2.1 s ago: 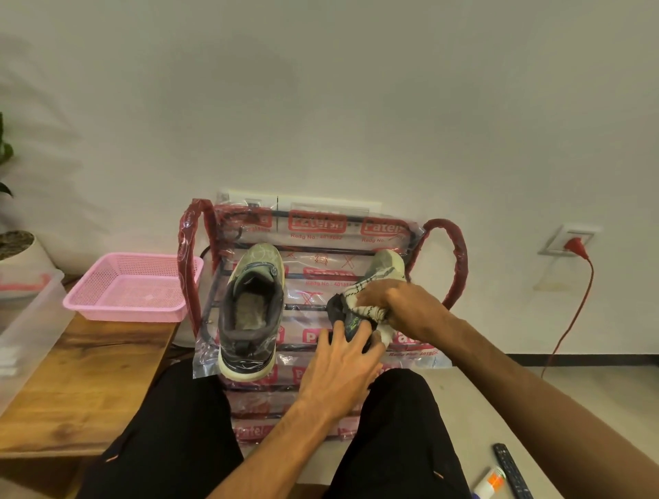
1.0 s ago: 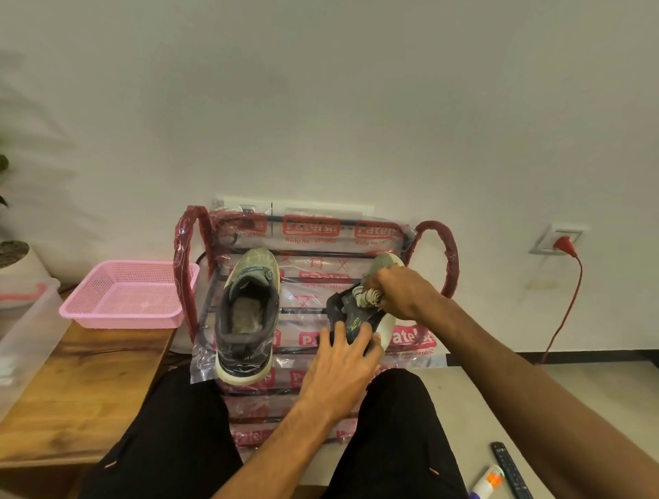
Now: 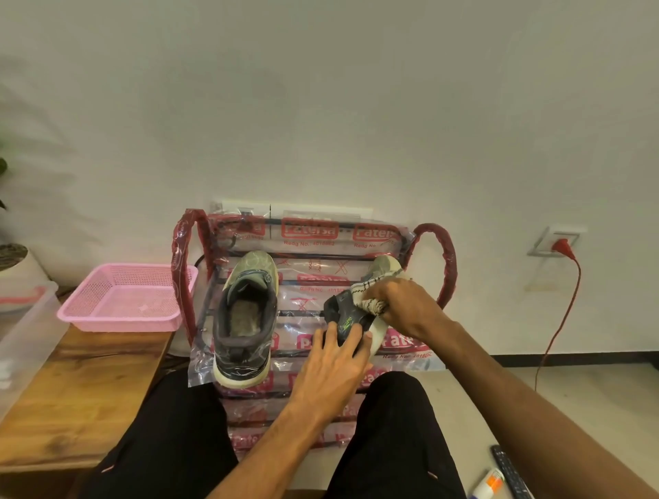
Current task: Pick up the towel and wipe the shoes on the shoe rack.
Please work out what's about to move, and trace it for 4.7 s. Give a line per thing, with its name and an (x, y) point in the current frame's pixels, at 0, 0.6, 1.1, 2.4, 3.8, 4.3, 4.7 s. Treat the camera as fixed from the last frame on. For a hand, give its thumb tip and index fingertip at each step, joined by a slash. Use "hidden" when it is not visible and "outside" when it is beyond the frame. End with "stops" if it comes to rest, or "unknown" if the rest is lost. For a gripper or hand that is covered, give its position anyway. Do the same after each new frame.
grey sneaker with white sole: (360, 311) (357, 312) (352, 313) (352, 320) (363, 321) (362, 329) (365, 331)
white checked towel: (373, 292) (369, 290) (360, 297) (373, 297) (381, 284) (370, 294) (381, 295)
left hand: (354, 375)/(358, 337) (352, 382)/(352, 334) (353, 380)/(345, 338) (383, 380)/(372, 325) (357, 315)/(337, 290) (347, 314)/(344, 299) (346, 311)/(347, 292)
right hand: (377, 308)/(361, 299) (378, 310)/(357, 292) (360, 307)/(348, 298) (383, 317)/(364, 288) (383, 305)/(369, 285) (382, 326)/(360, 299) (384, 337)/(370, 305)

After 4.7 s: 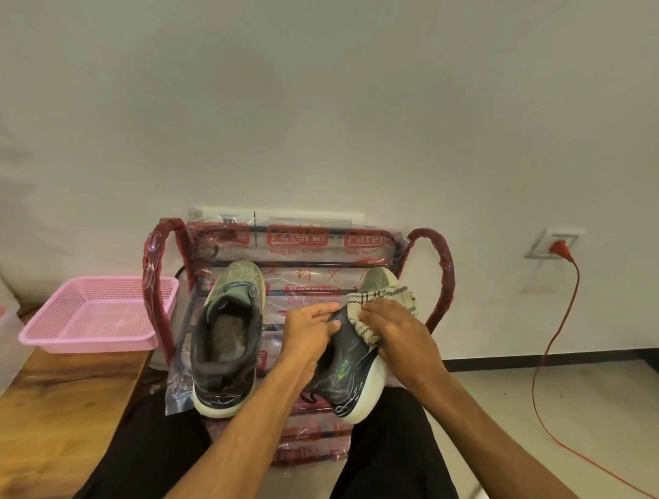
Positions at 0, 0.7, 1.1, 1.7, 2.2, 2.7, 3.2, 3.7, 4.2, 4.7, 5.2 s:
grey sneaker with white sole: (357, 348) (355, 348) (355, 346) (331, 334) (335, 336) (330, 338) (334, 337) (330, 338) (339, 337) (343, 335) (338, 337)
white checked towel: (375, 308) (374, 303) (368, 297) (350, 317) (346, 301) (341, 315) (348, 307) (342, 317) (346, 293) stops
left hand: (338, 327)/(338, 306) (333, 332)/(332, 312) (336, 324)/(332, 303) (314, 318)/(312, 300) (310, 325)/(312, 306) (307, 322)/(310, 302) (312, 320)/(312, 302) (305, 324)/(307, 305) (313, 322)/(315, 303) (324, 320)/(314, 291) (319, 320)/(310, 293)
right hand: (379, 354)/(363, 320) (372, 345)/(361, 318) (371, 330)/(359, 306) (367, 350)/(340, 318) (358, 327)/(340, 309) (361, 340)/(334, 324) (361, 330)/(338, 317) (359, 343)/(334, 329) (352, 310)/(338, 300) (355, 304)/(339, 291) (351, 309)/(331, 292)

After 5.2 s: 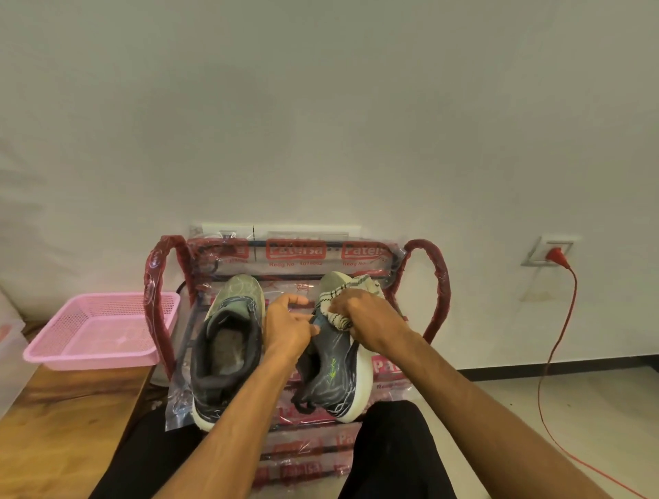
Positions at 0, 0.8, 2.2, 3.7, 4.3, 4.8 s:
grey sneaker with white sole: (337, 349) (337, 353) (339, 345) (336, 348) (350, 349) (355, 354)
white checked towel: (345, 300) (353, 290) (362, 287) (357, 308) (381, 304) (376, 308)
left hand: (318, 332)/(309, 305) (348, 321)/(334, 311) (372, 347)/(357, 308) (367, 343)/(348, 317) (387, 350)/(368, 324) (382, 352)/(370, 321)
right hand: (350, 320)/(329, 303) (353, 301)/(342, 278) (365, 301)/(348, 277) (367, 330)/(352, 311) (386, 319)/(375, 303) (381, 323)/(369, 318)

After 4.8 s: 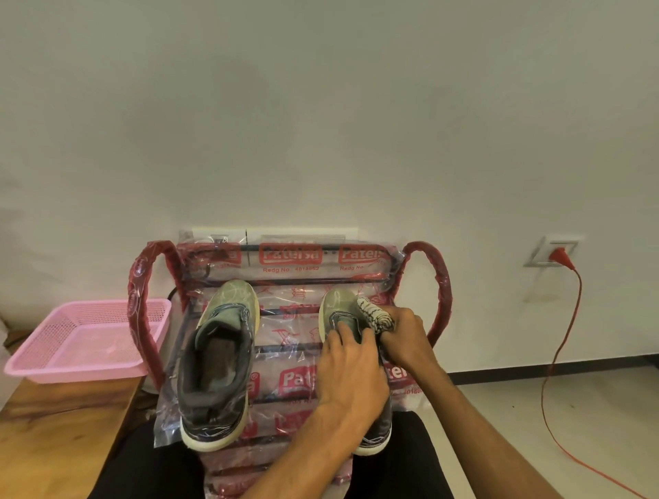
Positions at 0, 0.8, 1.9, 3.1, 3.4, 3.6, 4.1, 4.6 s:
grey sneaker with white sole: (352, 365) (359, 363) (355, 361) (361, 354) (354, 365) (352, 365) (350, 364) (341, 364)
white checked towel: (375, 315) (361, 317) (366, 333) (385, 303) (364, 315) (367, 315) (374, 320) (364, 321)
left hand: (381, 363)/(368, 329) (373, 393)/(369, 332) (369, 388)/(368, 341) (374, 393)/(368, 356) (374, 365)/(369, 335) (370, 366)/(362, 340) (366, 369)/(355, 344) (370, 378)/(347, 357)
right hand: (380, 331)/(367, 326) (364, 329)/(347, 313) (373, 338)/(352, 330) (388, 315)/(381, 294) (370, 335)/(357, 313) (373, 337)/(362, 315) (375, 330)/(372, 312) (374, 339)/(360, 312)

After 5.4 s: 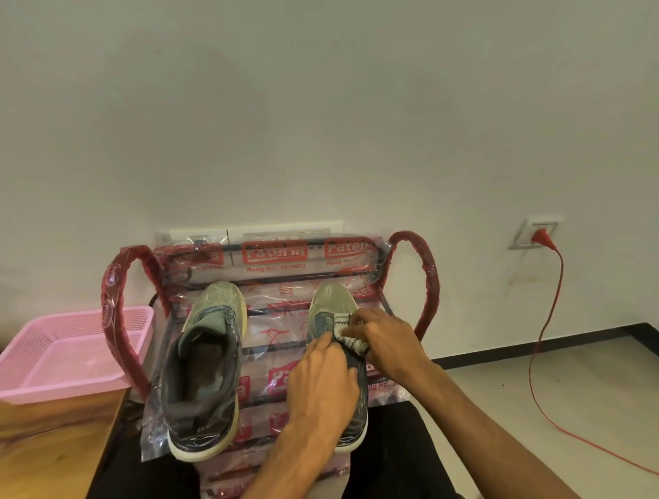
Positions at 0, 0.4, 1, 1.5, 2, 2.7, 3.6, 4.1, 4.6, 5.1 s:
white checked towel: (350, 333) (345, 308) (333, 309) (342, 304) (338, 303) (353, 314) (333, 300) (335, 306) (345, 297) (334, 300)
left hand: (358, 360)/(341, 334) (367, 361)/(349, 336) (359, 360)/(344, 343) (359, 364)/(342, 340) (353, 359)/(338, 338) (346, 363)/(335, 338) (346, 357)/(334, 317) (342, 357)/(333, 325) (343, 351)/(330, 316) (343, 354)/(330, 317)
right hand: (361, 342)/(338, 324) (352, 320)/(338, 300) (341, 317)/(328, 300) (347, 306)/(341, 291) (349, 322)/(331, 301) (358, 325)/(348, 312) (352, 322)/(330, 297) (348, 328)/(331, 310) (359, 321)/(342, 302) (342, 333)/(328, 316)

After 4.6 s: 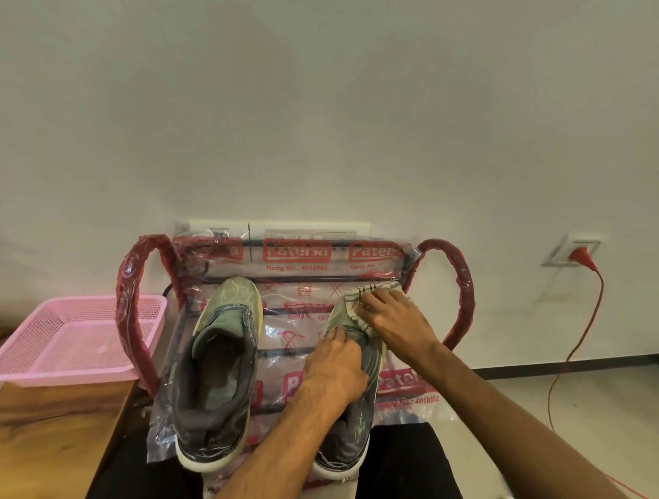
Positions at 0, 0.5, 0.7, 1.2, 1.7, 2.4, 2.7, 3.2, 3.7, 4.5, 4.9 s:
white checked towel: (367, 305) (354, 307) (367, 296) (358, 306) (366, 329) (360, 318) (359, 322) (371, 303) (372, 322) (355, 314) (372, 335)
left hand: (362, 364)/(350, 325) (363, 368)/(350, 325) (360, 363)/(348, 322) (358, 363)/(344, 324) (354, 362)/(347, 319) (348, 360)/(343, 314) (344, 357)/(341, 312) (354, 352)/(360, 316) (351, 350)/(354, 318) stops
right hand: (379, 332)/(363, 309) (361, 343)/(347, 324) (374, 322)/(361, 294) (370, 340)/(356, 312) (376, 352)/(360, 324) (366, 335)/(355, 307) (367, 335)/(354, 312) (375, 316)/(365, 289) (375, 322)/(373, 310) (365, 329)/(352, 306) (375, 339)/(377, 341)

